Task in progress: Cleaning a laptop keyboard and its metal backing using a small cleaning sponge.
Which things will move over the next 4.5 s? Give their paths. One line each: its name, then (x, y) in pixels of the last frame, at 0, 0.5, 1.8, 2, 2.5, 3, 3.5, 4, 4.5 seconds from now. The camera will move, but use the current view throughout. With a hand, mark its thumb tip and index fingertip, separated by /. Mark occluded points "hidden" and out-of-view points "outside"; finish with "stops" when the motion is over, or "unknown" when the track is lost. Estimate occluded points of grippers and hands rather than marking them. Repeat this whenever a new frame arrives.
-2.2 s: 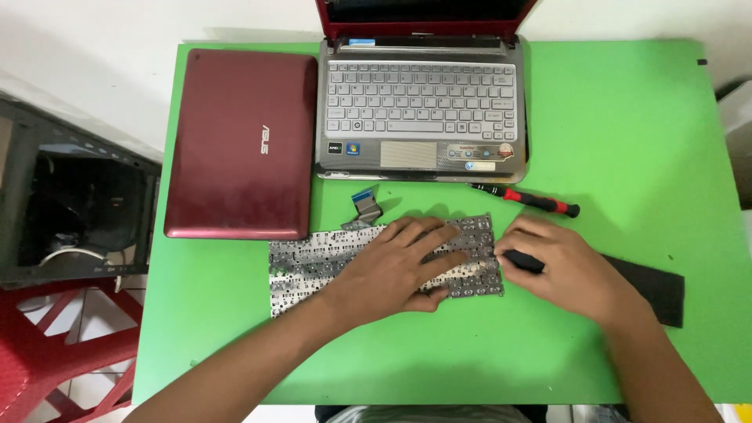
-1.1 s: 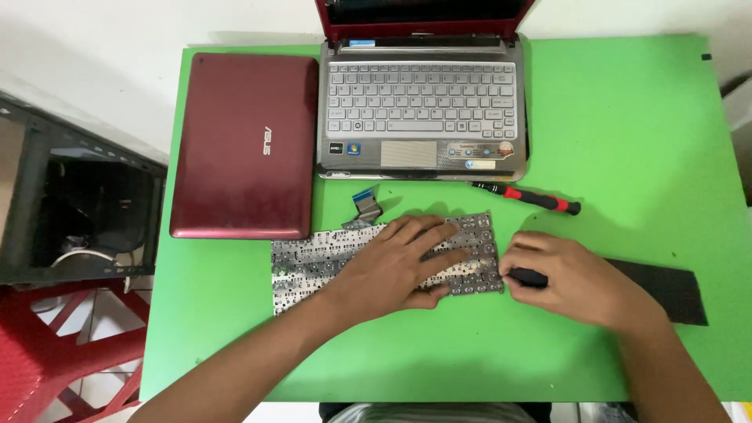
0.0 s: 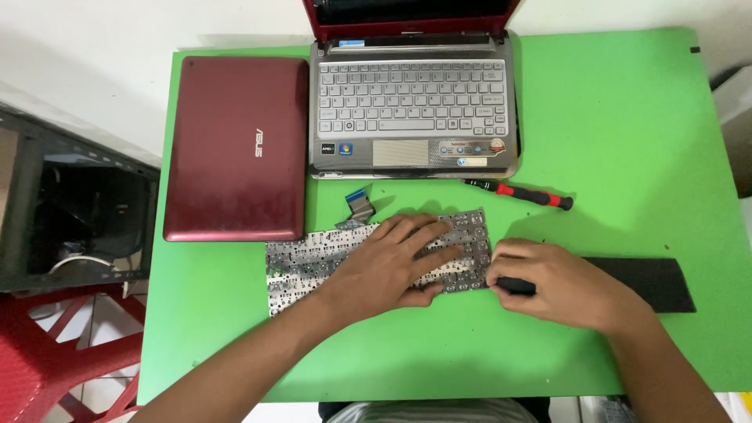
long black cleaning sponge strip: (629, 278) (628, 276) (619, 271) (611, 267) (611, 268) (628, 286) (606, 267) (611, 262) (611, 257)
right hand: (494, 291)/(495, 291) (487, 274)/(486, 271) (485, 264)/(491, 261) (477, 245)/(485, 242) (481, 270)/(487, 267) (489, 248)/(479, 238) (481, 226)/(477, 216) (495, 272)/(469, 257) (483, 261)/(470, 249)

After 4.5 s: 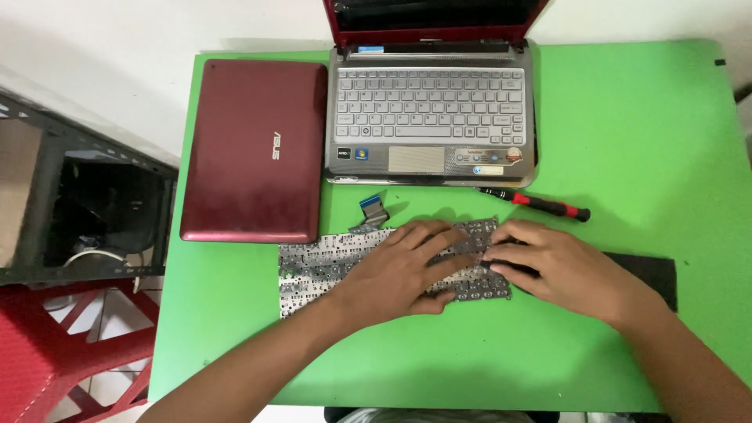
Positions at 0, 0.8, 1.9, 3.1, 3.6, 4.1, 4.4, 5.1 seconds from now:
long black cleaning sponge strip: (630, 273) (586, 327) (581, 307) (639, 289) (642, 287) (575, 316) (576, 313) (583, 319)
right hand: (496, 271)/(484, 258) (513, 263)/(476, 240) (496, 252)/(489, 241) (495, 247)/(491, 240) (496, 255)/(495, 247) (502, 265)/(472, 235) (504, 257)/(476, 238) (502, 259)/(474, 241)

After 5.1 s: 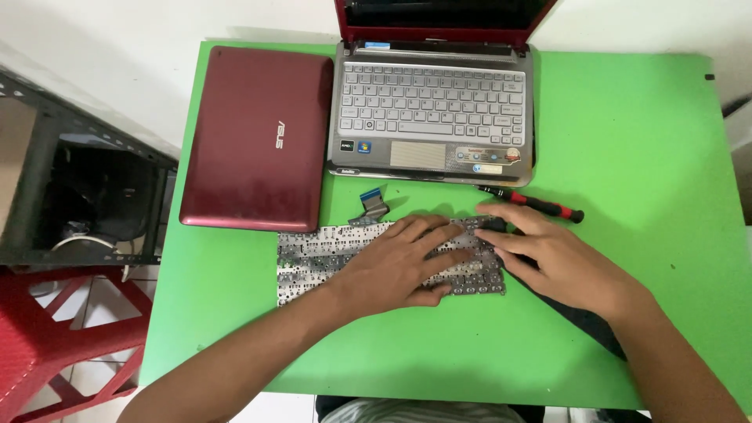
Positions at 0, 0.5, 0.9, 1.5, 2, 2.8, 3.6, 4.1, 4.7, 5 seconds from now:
long black cleaning sponge strip: (573, 315) (629, 281) (624, 273) (614, 249) (603, 240) (568, 274) (618, 264) (613, 270) stops
left hand: (453, 291)/(471, 252) (455, 291)/(472, 254) (455, 294)/(472, 257) (453, 296)/(446, 238) stops
right hand: (497, 256)/(471, 237) (497, 244)/(486, 222) (497, 257)/(490, 242) (504, 243)/(487, 226) (488, 228)/(487, 225) (492, 221)/(480, 206) (497, 237)/(483, 222) (484, 252)/(482, 244) (484, 259)/(474, 246) (489, 260)/(479, 248)

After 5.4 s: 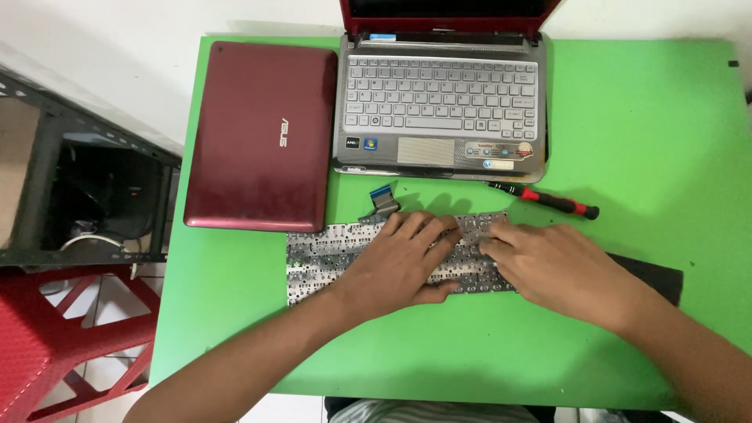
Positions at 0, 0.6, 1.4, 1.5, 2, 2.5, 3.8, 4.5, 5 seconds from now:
right hand: (501, 261)/(493, 249) (505, 267)/(501, 261) (503, 278)/(501, 269) (507, 284)/(501, 276) (506, 286)/(499, 277) (504, 286)/(496, 275) (499, 286)/(491, 279) (489, 274)/(485, 266) (493, 270)/(495, 264)

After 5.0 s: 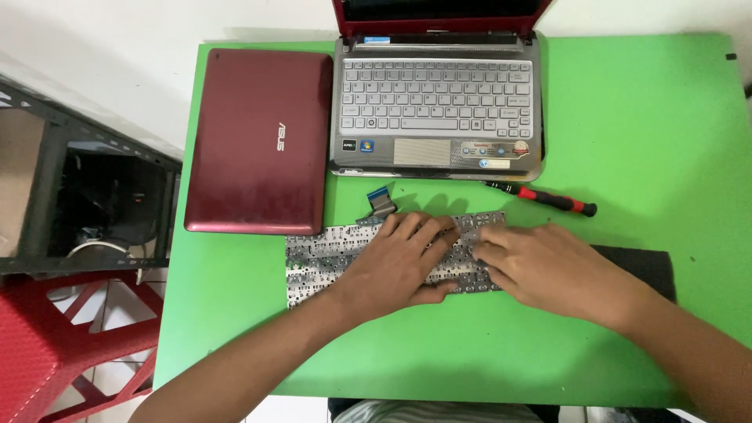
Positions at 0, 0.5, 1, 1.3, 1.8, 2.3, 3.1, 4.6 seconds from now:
detached laptop keyboard with metal backing and ribbon cable: (398, 261) (402, 259) (409, 254) (414, 256) stops
long black cleaning sponge strip: (626, 266) (609, 247) (622, 249) (627, 246) (626, 247) (625, 249) (622, 254) (632, 255)
right hand: (490, 270)/(492, 264) (482, 228)/(489, 226) (488, 249)/(489, 236) (493, 232)/(493, 221) (494, 241)/(491, 228) (490, 244)/(491, 236) (484, 247)/(482, 238) (495, 256)/(486, 244)

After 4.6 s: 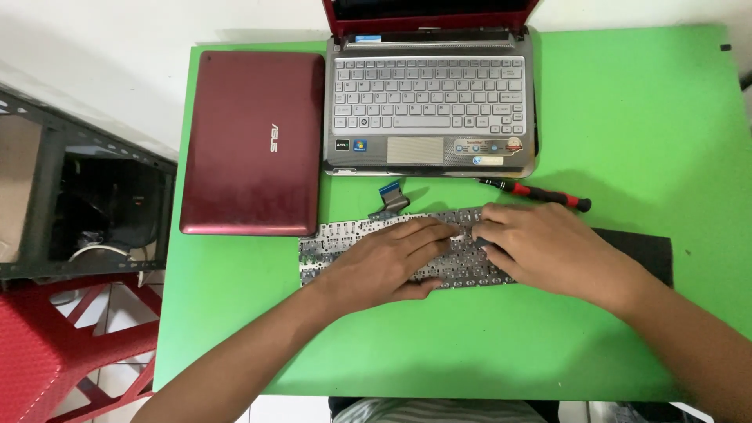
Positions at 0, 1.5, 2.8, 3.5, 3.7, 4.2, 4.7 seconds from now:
long black cleaning sponge strip: (626, 249) (624, 263) (609, 258) (608, 243) (613, 245) (609, 255) (608, 241)
left hand: (445, 278)/(450, 245) (443, 284)/(448, 244) (443, 284)/(448, 243) (443, 279)/(447, 245) (442, 275)/(443, 246) (432, 268)/(428, 243) (430, 266)/(425, 241)
right hand: (490, 253)/(481, 241) (489, 288)/(485, 278) (482, 282)/(478, 270) (479, 243)/(483, 234) (479, 240)/(480, 230) (479, 268)/(474, 264) (475, 246)/(480, 237)

